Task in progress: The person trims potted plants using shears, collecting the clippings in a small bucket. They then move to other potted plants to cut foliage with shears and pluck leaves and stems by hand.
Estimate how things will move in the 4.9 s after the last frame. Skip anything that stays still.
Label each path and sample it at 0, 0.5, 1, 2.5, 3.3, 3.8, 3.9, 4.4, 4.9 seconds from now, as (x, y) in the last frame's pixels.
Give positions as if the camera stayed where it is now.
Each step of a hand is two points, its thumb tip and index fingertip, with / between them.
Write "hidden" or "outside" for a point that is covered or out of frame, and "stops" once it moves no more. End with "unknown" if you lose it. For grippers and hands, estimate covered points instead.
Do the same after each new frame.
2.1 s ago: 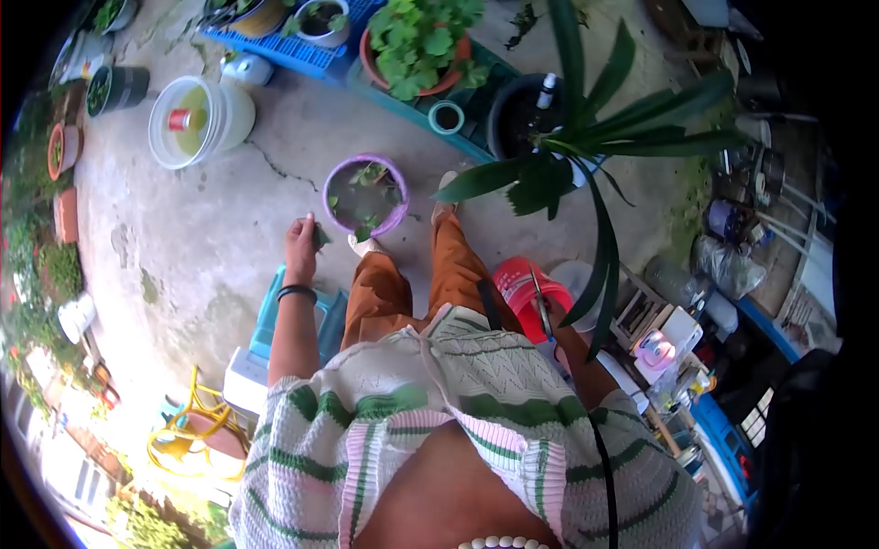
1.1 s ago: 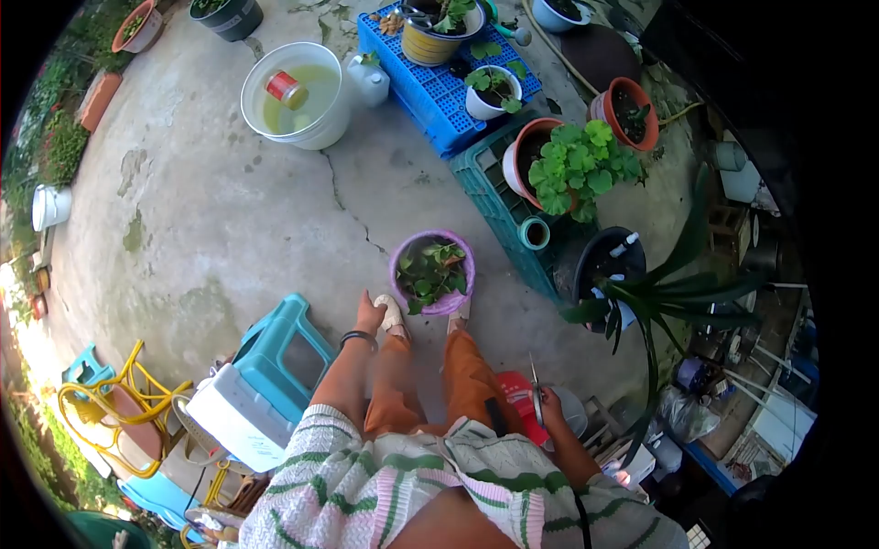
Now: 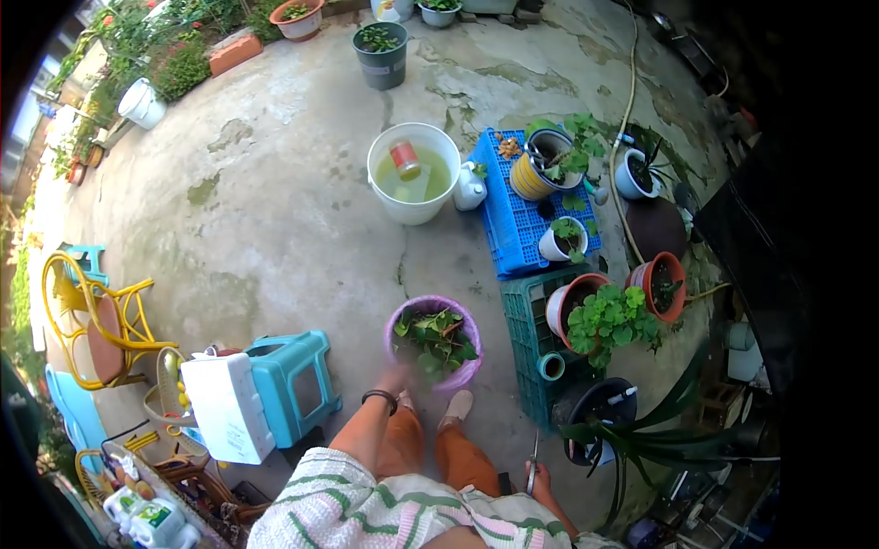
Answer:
small purple bucket of clippings: (433, 343) (315, 275) (199, 224) (110, 166) (86, 153) (80, 155) (79, 156) (76, 152) (83, 147)
metal shears: (533, 465) (522, 366) (492, 216) (223, 68) (153, 65) (110, 85) (109, 87) (100, 99) (91, 107)
left hand: (408, 367)/(408, 371) (303, 318)/(306, 320) (209, 260)/(211, 263) (111, 174)/(112, 176) (87, 157)/(88, 158) (79, 162)/(80, 163) (78, 162)/(78, 163) (74, 159)/(75, 160) (80, 155)/(80, 156)
right hand: (526, 463)/(526, 468) (501, 415)/(517, 415) (473, 211)/(488, 217) (216, 71)/(226, 68) (148, 69)/(155, 65) (106, 89)/(112, 84) (106, 92)/(112, 87) (96, 102)/(103, 98) (88, 109)/(93, 106)

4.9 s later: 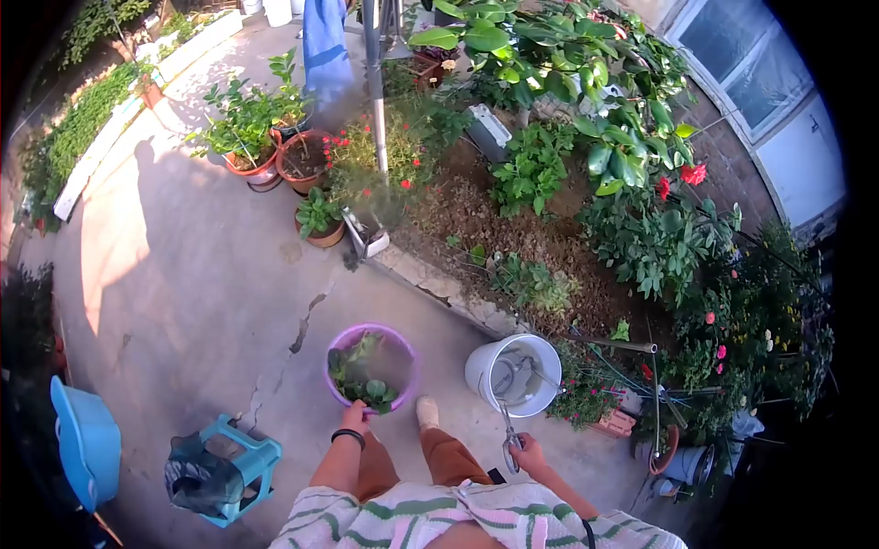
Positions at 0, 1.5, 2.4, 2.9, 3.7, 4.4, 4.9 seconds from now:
metal shears: (511, 438) (455, 313) (448, 365) (441, 372) (331, 422) (194, 440) (222, 422)
left hand: (362, 401)/(362, 403) (473, 386)/(467, 380) (468, 443)/(465, 431) (477, 458)/(468, 443) (424, 452)/(400, 415) (223, 493)/(192, 454) (236, 524)/(174, 479)
right hand: (508, 445)/(515, 439) (457, 345)/(474, 329) (440, 393)/(459, 387) (438, 400)/(458, 384) (346, 450)/(365, 404) (204, 460)/(206, 431) (236, 447)/(245, 422)

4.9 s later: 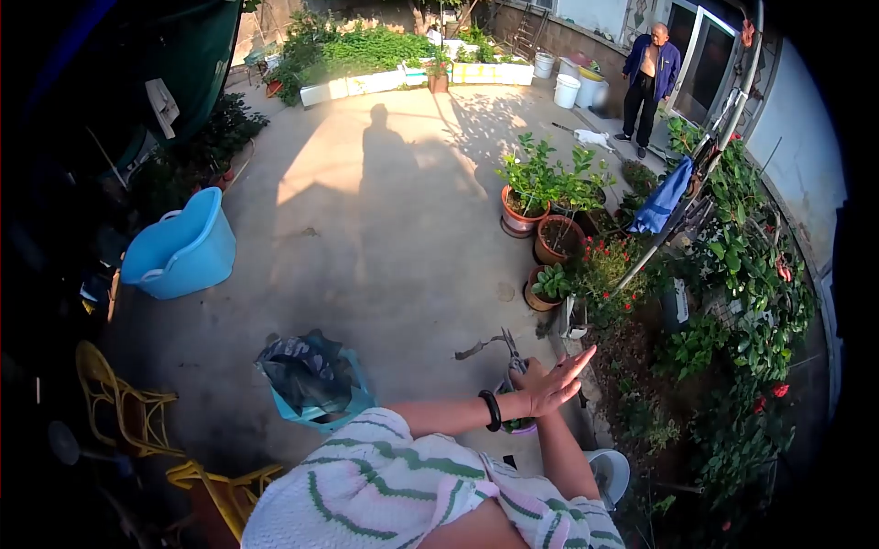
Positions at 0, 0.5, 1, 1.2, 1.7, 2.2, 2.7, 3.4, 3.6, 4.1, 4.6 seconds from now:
small purple bucket of clippings: (516, 410) (516, 410) (516, 410) (516, 410) (516, 401) (464, 372) (400, 322) (339, 271) (325, 263) (283, 222) (263, 213)
metal shears: (514, 354) (597, 410) (574, 476) (559, 491) (559, 499) (569, 476) (544, 456) hidden hidden hidden (377, 147)
left hand: (585, 394)/(596, 348) (527, 353)/(527, 323) (490, 420)/(473, 415) (502, 413)/(486, 415) (497, 413)/(493, 412) (440, 394)/(435, 393) (384, 353)/(383, 357) (347, 298)/(346, 303) (324, 286)/(328, 289) (288, 238)/(290, 239) (270, 226)/(273, 225)
right hand: (515, 373)/(526, 365) (591, 415)/(598, 420) (573, 477)/(576, 480) (559, 492)/(563, 494) (557, 501)/(562, 504) (564, 477)/(568, 487) (537, 448)/(543, 467) (493, 262)/(498, 275) (463, 233)/(469, 244) (424, 203)/(430, 206) (373, 148)/(379, 150)

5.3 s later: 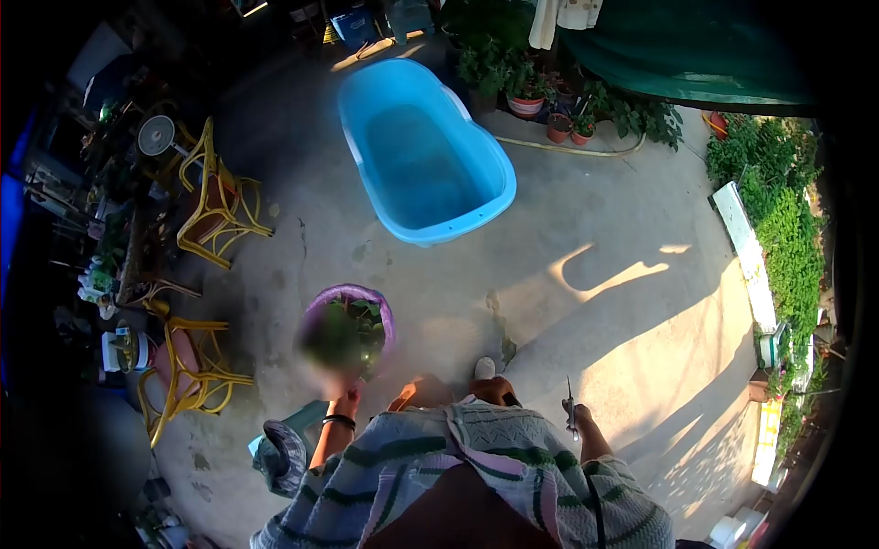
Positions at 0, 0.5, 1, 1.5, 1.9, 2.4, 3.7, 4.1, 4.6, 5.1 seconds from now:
small purple bucket of clippings: (347, 331) (286, 305) (251, 242) (245, 154) (248, 112) (258, 81) (321, 53) (332, 60) stops
metal shears: (570, 408) (491, 290) (405, 222) (354, 119) (334, 105) (333, 69) (340, 44) (339, 61) (333, 39) (326, 9)
left hand: (343, 374)/(345, 377) (282, 336)/(287, 340) (248, 266)/(252, 270) (240, 169)/(244, 172) (241, 123)/(241, 126) (250, 89)/(250, 91) (310, 55)/(309, 56) (320, 62)/(319, 63) (311, 48)/(310, 52) (307, 13)/(309, 15)
right hand: (562, 401)/(568, 417) (482, 287)/(491, 297) (396, 227)/(410, 233) (347, 124)/(355, 127) (328, 107)/(333, 115) (331, 68)/(333, 72) (340, 44)/(341, 46) (339, 60)/(338, 63) (330, 38)/(332, 41) (324, 9)/(327, 9)

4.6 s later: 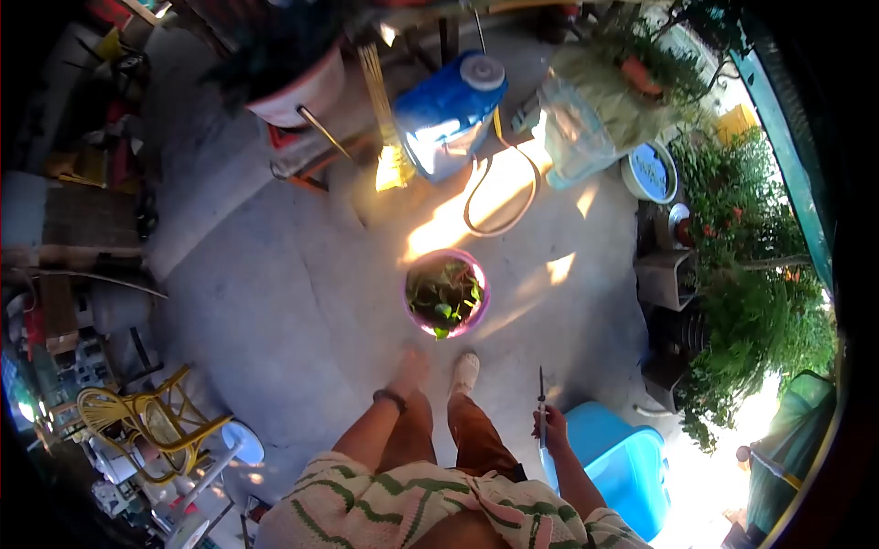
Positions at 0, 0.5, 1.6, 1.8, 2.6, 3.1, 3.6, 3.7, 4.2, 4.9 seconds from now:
metal shears: (541, 408) (548, 329) (426, 93) (428, 96) (425, 104) stops
left hand: (429, 357)/(420, 353) (469, 379)/(470, 369) (265, 289)/(271, 287) (265, 287)/(271, 284) (429, 262)/(442, 251) (442, 321)/(432, 293) (533, 285)/(527, 262) (563, 261)/(556, 243) (636, 188)/(625, 179) (603, 44)/(594, 38)
right hand: (536, 414)/(538, 412) (542, 336)/(547, 323) (422, 101)/(431, 98) (418, 107)/(438, 97) (418, 257)/(429, 223) (620, 332)/(602, 315) (690, 253)/(683, 253) (702, 204)/(700, 204) (688, 62)/(691, 52) (678, 20)/(680, 28)

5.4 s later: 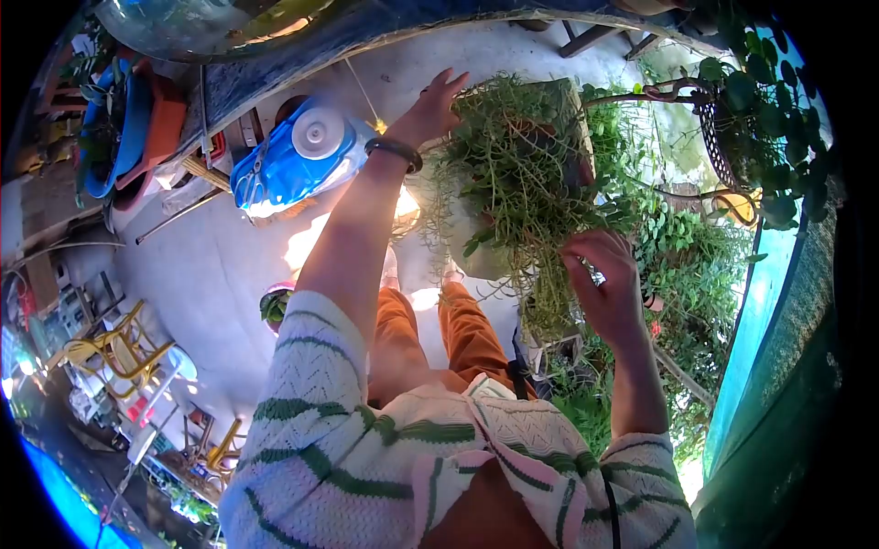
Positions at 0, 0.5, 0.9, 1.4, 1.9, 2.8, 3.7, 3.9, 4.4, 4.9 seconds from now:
trailing plant in a reddish pot: (519, 167) (519, 167) (519, 167) (519, 167) (519, 167) (514, 174) (511, 165) (511, 166) (516, 172) (519, 188)
left hand: (457, 110)/(467, 77) (434, 101)/(437, 90) (458, 66)/(445, 67) (438, 131)/(439, 116) (446, 128)/(454, 90) (455, 170)/(463, 143) (474, 180)/(467, 146) (473, 179)/(466, 145) (464, 182)/(462, 148) (509, 134)/(498, 105)
right hand: (573, 262)/(572, 253) (602, 250)/(604, 236) (618, 204)/(615, 189) (578, 188)/(572, 178) (596, 204)/(589, 186) (532, 153)/(524, 141) (506, 141)/(511, 132) (508, 142)/(511, 130) (538, 127)/(525, 122) (521, 141)/(507, 125)

